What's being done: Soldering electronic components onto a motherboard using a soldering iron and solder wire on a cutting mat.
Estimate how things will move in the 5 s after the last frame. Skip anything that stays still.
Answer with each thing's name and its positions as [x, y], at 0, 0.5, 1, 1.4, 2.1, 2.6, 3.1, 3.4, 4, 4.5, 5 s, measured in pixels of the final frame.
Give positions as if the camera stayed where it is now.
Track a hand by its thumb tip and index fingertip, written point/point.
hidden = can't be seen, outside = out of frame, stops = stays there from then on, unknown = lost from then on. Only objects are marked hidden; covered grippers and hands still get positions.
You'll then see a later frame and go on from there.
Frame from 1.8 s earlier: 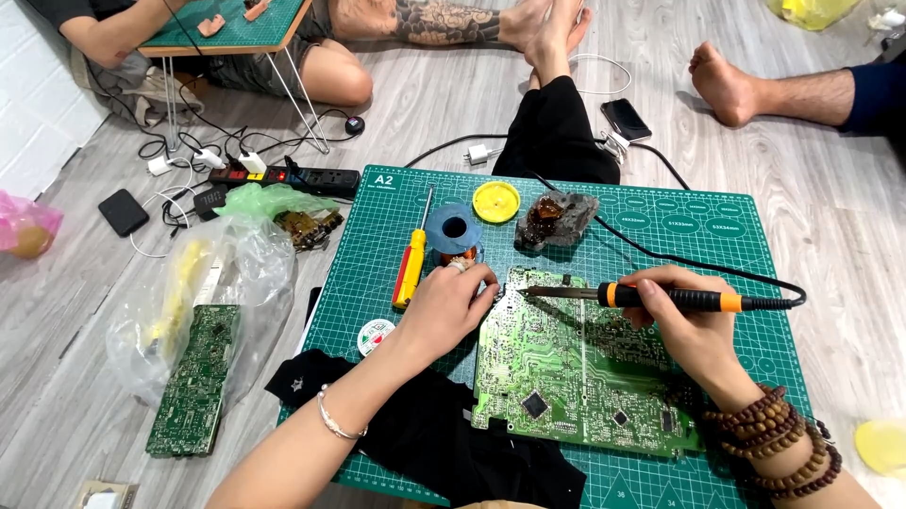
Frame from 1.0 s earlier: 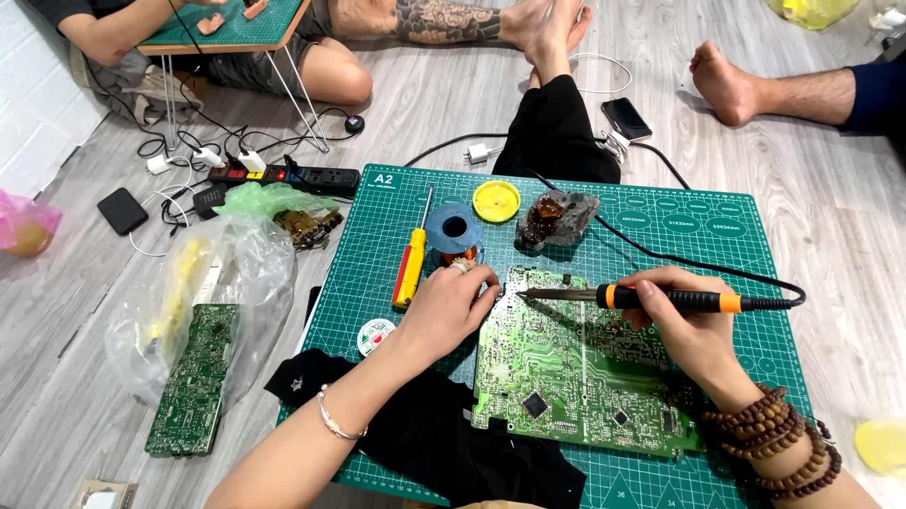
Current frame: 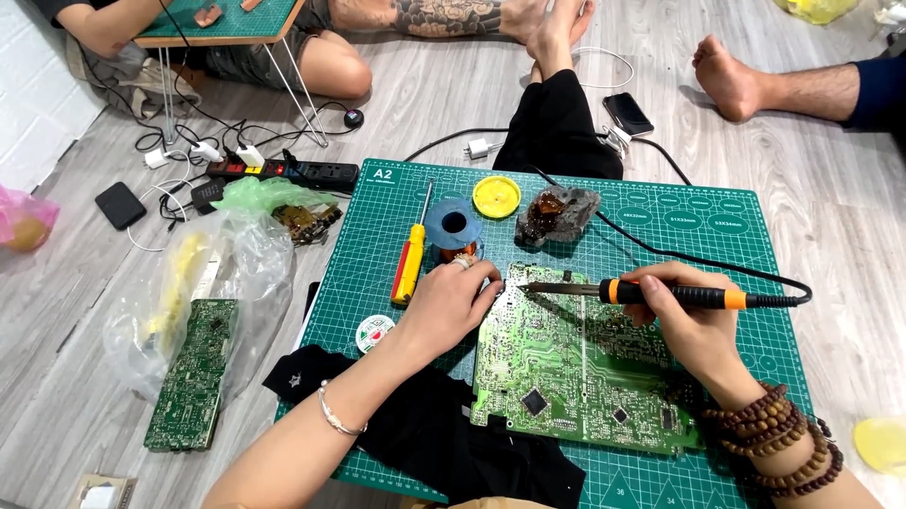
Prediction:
black and orange soldering iron: [633, 291] [635, 293] [637, 292] [635, 294] [623, 285] [630, 283] [631, 281] [635, 285] [647, 283] stops
right hand: [640, 286]/[628, 280] [645, 286]/[632, 280] [646, 284]/[632, 279] [644, 287]/[633, 281] [637, 279]/[619, 279] [643, 273]/[627, 275] [644, 274]/[629, 277] [646, 274]/[632, 274] [662, 266]/[645, 272] stops

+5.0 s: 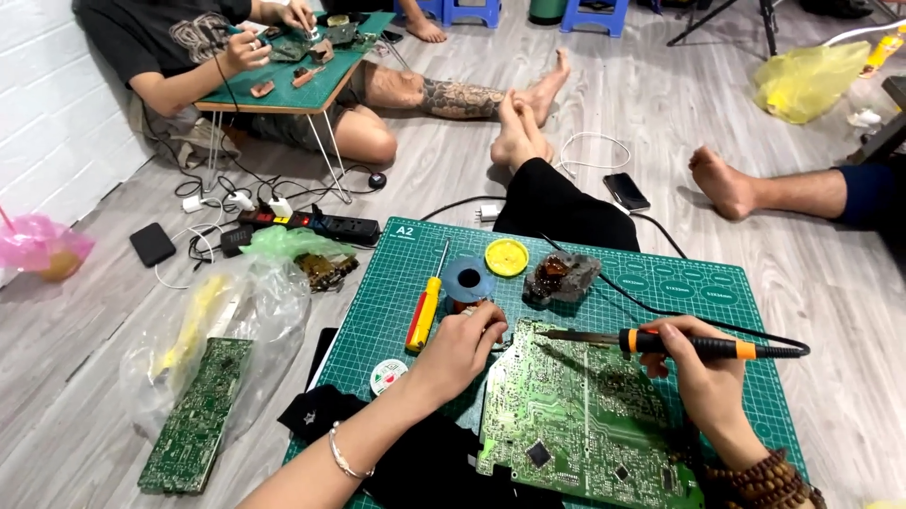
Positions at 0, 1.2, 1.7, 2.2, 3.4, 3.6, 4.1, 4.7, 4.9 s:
black and orange soldering iron: [651, 342] [667, 324] [667, 328] [664, 327] [657, 326] [658, 325] [659, 326] [668, 326] [678, 322]
left hand: [500, 327]/[501, 326] [512, 334]/[511, 333] [519, 341]/[511, 342] [522, 341]/[520, 339] [529, 363]/[527, 358] [530, 361]/[529, 358] [516, 336]/[521, 333] [529, 346]/[525, 344] [523, 343]/[520, 344]
right hand: [663, 329]/[646, 330] [643, 338]/[634, 310] [650, 336]/[635, 310] [650, 336]/[635, 308] [687, 323]/[650, 297] [688, 322]/[652, 298] [697, 325]/[654, 294] [713, 325]/[665, 285] [723, 323]/[682, 275]

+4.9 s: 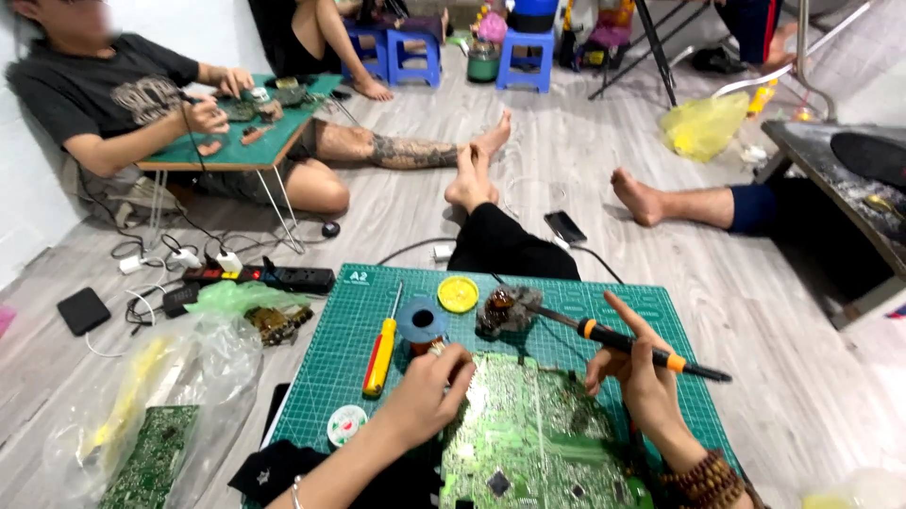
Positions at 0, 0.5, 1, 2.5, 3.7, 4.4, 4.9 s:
black and orange soldering iron: [607, 336] [611, 333] [613, 351] [596, 363] [583, 375] stops
left hand: [472, 371]/[469, 373] [462, 375]/[475, 367] [465, 363]/[472, 360] [458, 383]/[458, 380] [451, 385]/[449, 382] [464, 379]/[461, 376] [464, 383]/[463, 379]
right hand: [641, 334]/[608, 293] [657, 325]/[619, 284] [645, 327]/[604, 319] [607, 355]/[597, 353] [584, 367]/[576, 370] stops

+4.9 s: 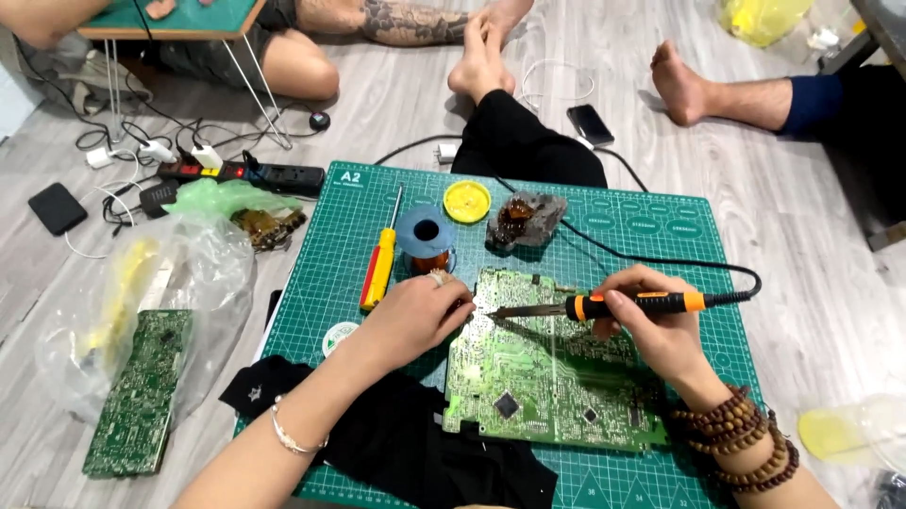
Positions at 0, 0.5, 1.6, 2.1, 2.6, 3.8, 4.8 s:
right hand: [607, 291]/[594, 294] [607, 292]/[595, 293] [625, 284]/[609, 292] [623, 283]/[608, 292] [622, 283]/[607, 291] [610, 286]/[595, 290] [604, 287]/[591, 293]

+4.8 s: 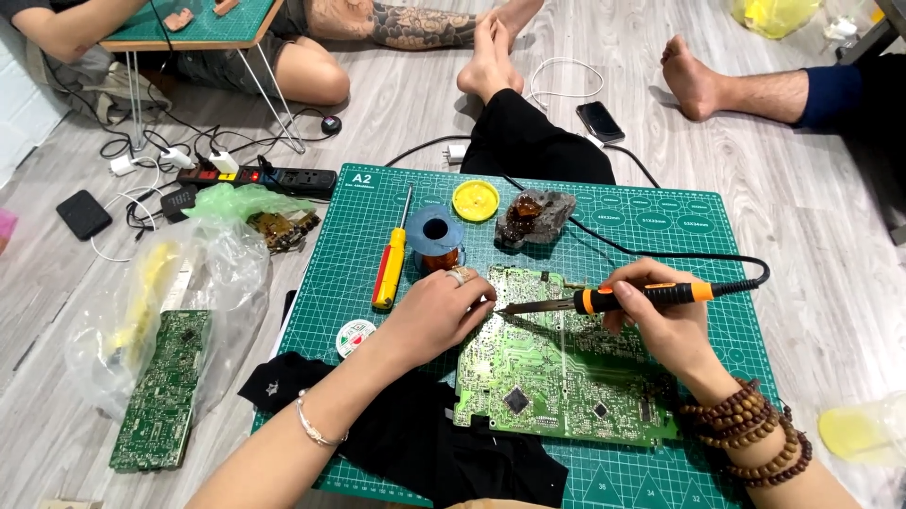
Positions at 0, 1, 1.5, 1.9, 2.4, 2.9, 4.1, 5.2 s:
black and orange soldering iron: [606, 300] [607, 298] [608, 300] [606, 287] [612, 294] [615, 289] [606, 269] [666, 291]
left hand: [489, 301]/[490, 299] [490, 299]/[489, 299] [492, 299]/[490, 300] [484, 300]/[483, 289] [482, 303]/[480, 297] [479, 293]/[485, 273] [497, 307]/[508, 294] [493, 300]/[498, 288]
right hand: [615, 282]/[601, 289] [616, 281]/[602, 286] [618, 282]/[603, 288] [619, 276]/[609, 280] [624, 279]/[613, 282] [628, 275]/[615, 279] [592, 286]/[581, 273] [722, 249]/[665, 276]

